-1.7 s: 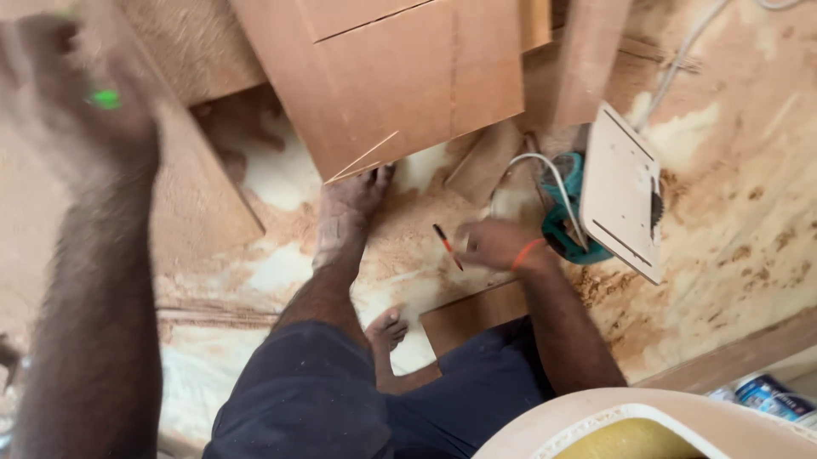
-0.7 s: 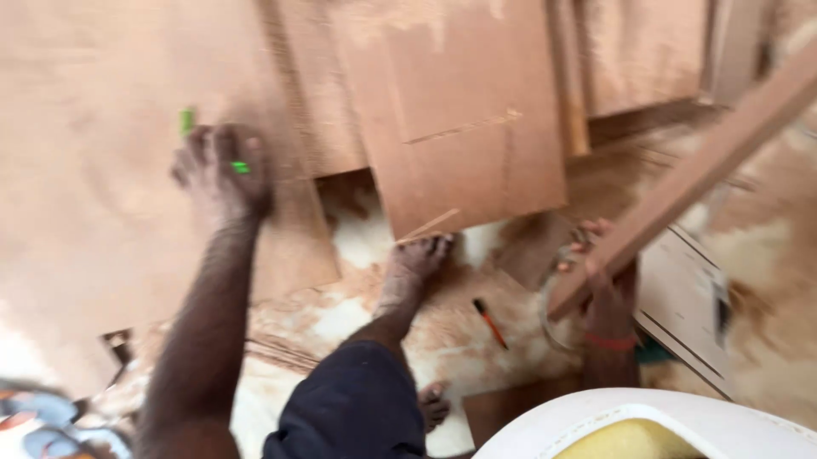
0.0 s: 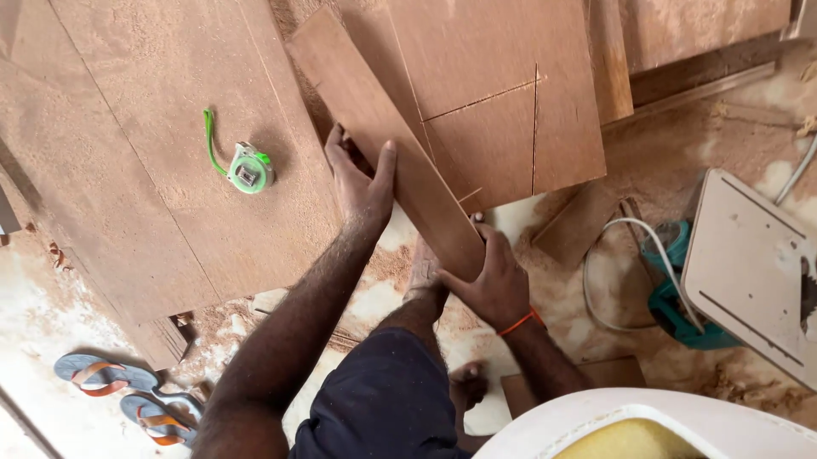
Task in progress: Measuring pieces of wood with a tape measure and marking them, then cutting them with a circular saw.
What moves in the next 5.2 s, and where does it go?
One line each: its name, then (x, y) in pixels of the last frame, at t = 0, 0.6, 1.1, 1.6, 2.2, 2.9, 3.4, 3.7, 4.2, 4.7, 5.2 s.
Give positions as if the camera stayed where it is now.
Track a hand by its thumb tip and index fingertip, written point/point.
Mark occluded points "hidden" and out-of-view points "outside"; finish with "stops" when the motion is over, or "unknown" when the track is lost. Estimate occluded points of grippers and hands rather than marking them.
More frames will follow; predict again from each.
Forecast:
left hand: (387, 144)/(336, 126) (394, 145)/(358, 132) (392, 145)/(359, 132) (394, 146)/(362, 132) (396, 148)/(362, 133) (397, 148)/(365, 135) (396, 149)/(363, 135) (398, 148)/(360, 132) (396, 149)/(344, 127) stops
right hand: (439, 275)/(478, 226) (467, 235)/(472, 220) stops

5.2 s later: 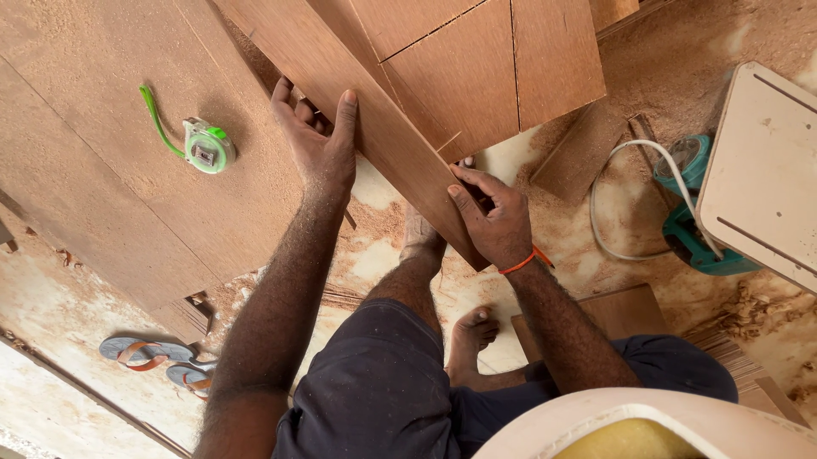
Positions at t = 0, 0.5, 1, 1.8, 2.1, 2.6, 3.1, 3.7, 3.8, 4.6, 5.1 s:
long narrow plywood strip: (352, 98) (353, 99) (352, 101) (347, 103) (349, 113) (335, 115) (355, 110) (352, 110) stops
teal circular saw: (748, 186) (748, 186) (748, 186) (748, 186) (748, 186) (775, 170) (646, 210) (483, 190) (478, 190) (465, 179) (444, 165)
left hand: (349, 95)/(286, 75) (349, 94)/(284, 75) (350, 96)/(282, 75) (425, 172)/(344, 80) (410, 171)/(323, 68) (407, 170)/(305, 65) (414, 163)/(323, 75) (422, 171)/(334, 84) stops
right hand: (451, 189)/(452, 171) (452, 189)/(454, 170) (451, 189)/(452, 170) (447, 186)/(450, 164) (583, 212)/(565, 191) (745, 233)/(747, 208) (739, 252)/(730, 227) (548, 256)/(551, 239) (544, 256)/(547, 240) (535, 240)/(543, 245) (516, 221)/(524, 226)

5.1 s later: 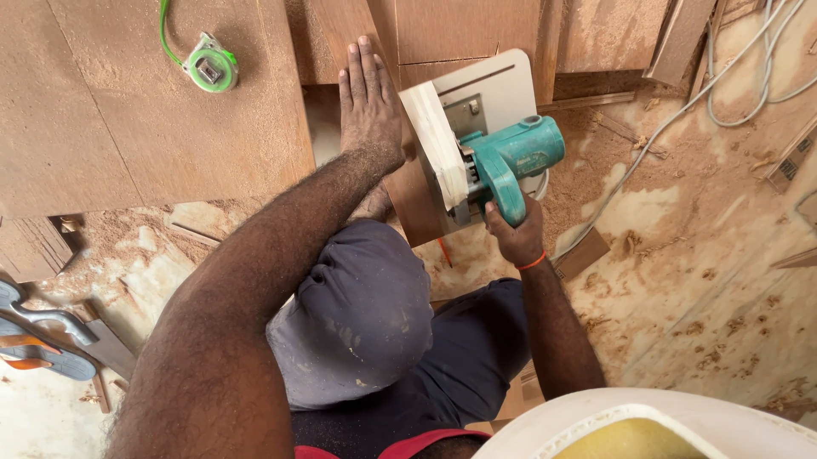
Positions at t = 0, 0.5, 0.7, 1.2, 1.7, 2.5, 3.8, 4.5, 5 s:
long narrow plywood strip: (378, 79) (367, 75) (364, 75) (365, 100) (358, 95) (371, 81) (392, 61) (376, 56) (386, 77)
teal circular saw: (479, 144) (465, 116) (456, 104) (442, 68) (433, 50) (601, 183) (568, 217) stops
left hand: (410, 153)/(374, 57) (383, 131)/(367, 54) (364, 113)/(364, 52) (370, 122)/(353, 59) (362, 118)/(346, 61) (397, 139)/(362, 40) (422, 149)/(395, 34) (418, 126)/(379, 17) (399, 88)/(385, 18)
right hand: (489, 206)/(490, 212) (474, 175)/(476, 178) (466, 157)/(469, 163) (450, 109)/(453, 112) (438, 81)/(445, 85) (633, 234)/(613, 237) (470, 205)/(479, 186) (425, 158)/(426, 128) (425, 165)/(431, 132)

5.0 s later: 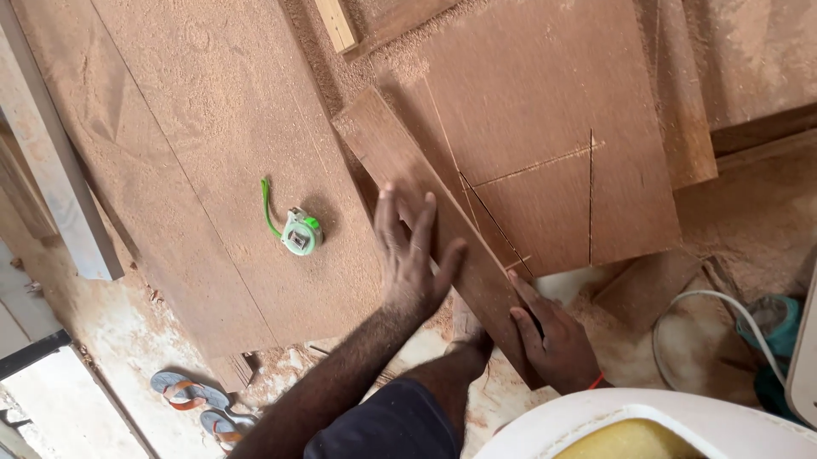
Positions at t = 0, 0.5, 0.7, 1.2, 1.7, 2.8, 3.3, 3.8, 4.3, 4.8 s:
left hand: (464, 244)/(428, 196) (431, 227)/(372, 177) (431, 228)/(371, 179) (430, 228)/(373, 181) (433, 230)/(377, 183) (436, 227)/(378, 183) (430, 231)/(376, 189) stops
right hand: (513, 314)/(514, 276) (511, 327)/(514, 288) (512, 327)/(515, 289) (512, 326)/(514, 288) (512, 325)/(514, 288) (512, 322)/(536, 293) (505, 323)/(517, 297) (504, 324)/(511, 297) stops

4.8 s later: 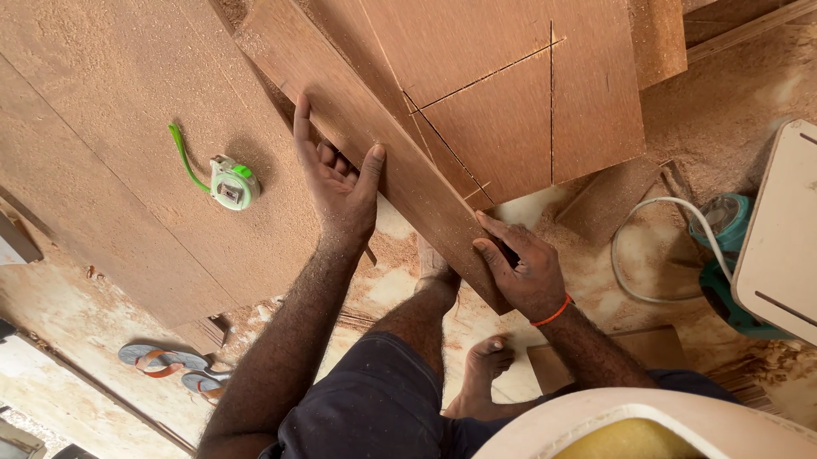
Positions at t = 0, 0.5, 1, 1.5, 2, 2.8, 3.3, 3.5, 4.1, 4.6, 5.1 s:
long narrow plywood strip: (387, 152) (383, 150) (378, 148) (378, 147) (376, 148) (350, 149) (347, 153) (355, 153) (357, 132) stops
teal circular saw: (767, 249) (767, 249) (767, 249) (767, 249) (767, 249) (767, 249) outside (808, 224) (526, 220) (499, 218) (487, 212)
left hand: (381, 146)/(300, 98) (378, 148)/(299, 98) (374, 147)/(295, 97) (374, 145)/(298, 95) (376, 151)/(309, 103) (413, 207)/(323, 107) (412, 207)/(320, 109) (416, 206)/(325, 113) (425, 198)/(338, 109) stops
right hand: (475, 246)/(480, 214) (474, 245)/(479, 215) (472, 245)/(477, 215) (471, 243)/(476, 215) (470, 245)/(476, 216) (681, 303)/(648, 271) (807, 304)/(806, 287) outside (562, 303)/(580, 276) (544, 313)/(551, 274) (535, 303)/(543, 279)

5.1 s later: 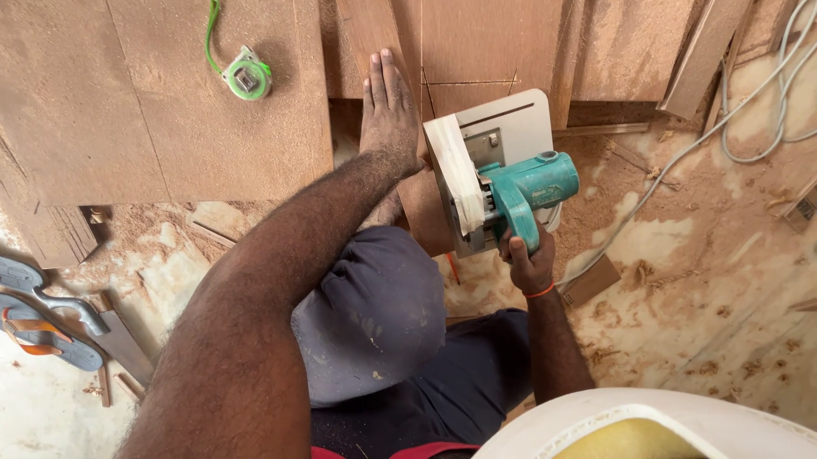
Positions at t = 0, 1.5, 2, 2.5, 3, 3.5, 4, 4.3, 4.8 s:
long narrow plywood strip: (396, 92) (388, 134) (385, 137) (386, 131) (374, 119) (367, 96) (375, 111) (384, 117) (385, 99)
teal circular saw: (498, 176) (415, 128) (403, 126) (397, 117) (402, 111) (559, 211) (593, 279) stops
left hand: (423, 167)/(392, 70) (383, 138)/(376, 80) (383, 138)/(374, 83) (385, 138)/(372, 87) (379, 139)/(366, 85) (392, 163)/(367, 72) (409, 170)/(370, 64) (412, 175)/(378, 70) (404, 160)/(353, 94)
right hand: (516, 240)/(507, 236) (472, 148)/(468, 156) (467, 138)/(463, 150) (463, 125)/(456, 141) (463, 119)/(458, 134) (611, 242)/(597, 246) (556, 303)/(564, 294) (537, 299)/(524, 276) (431, 219)/(438, 216)

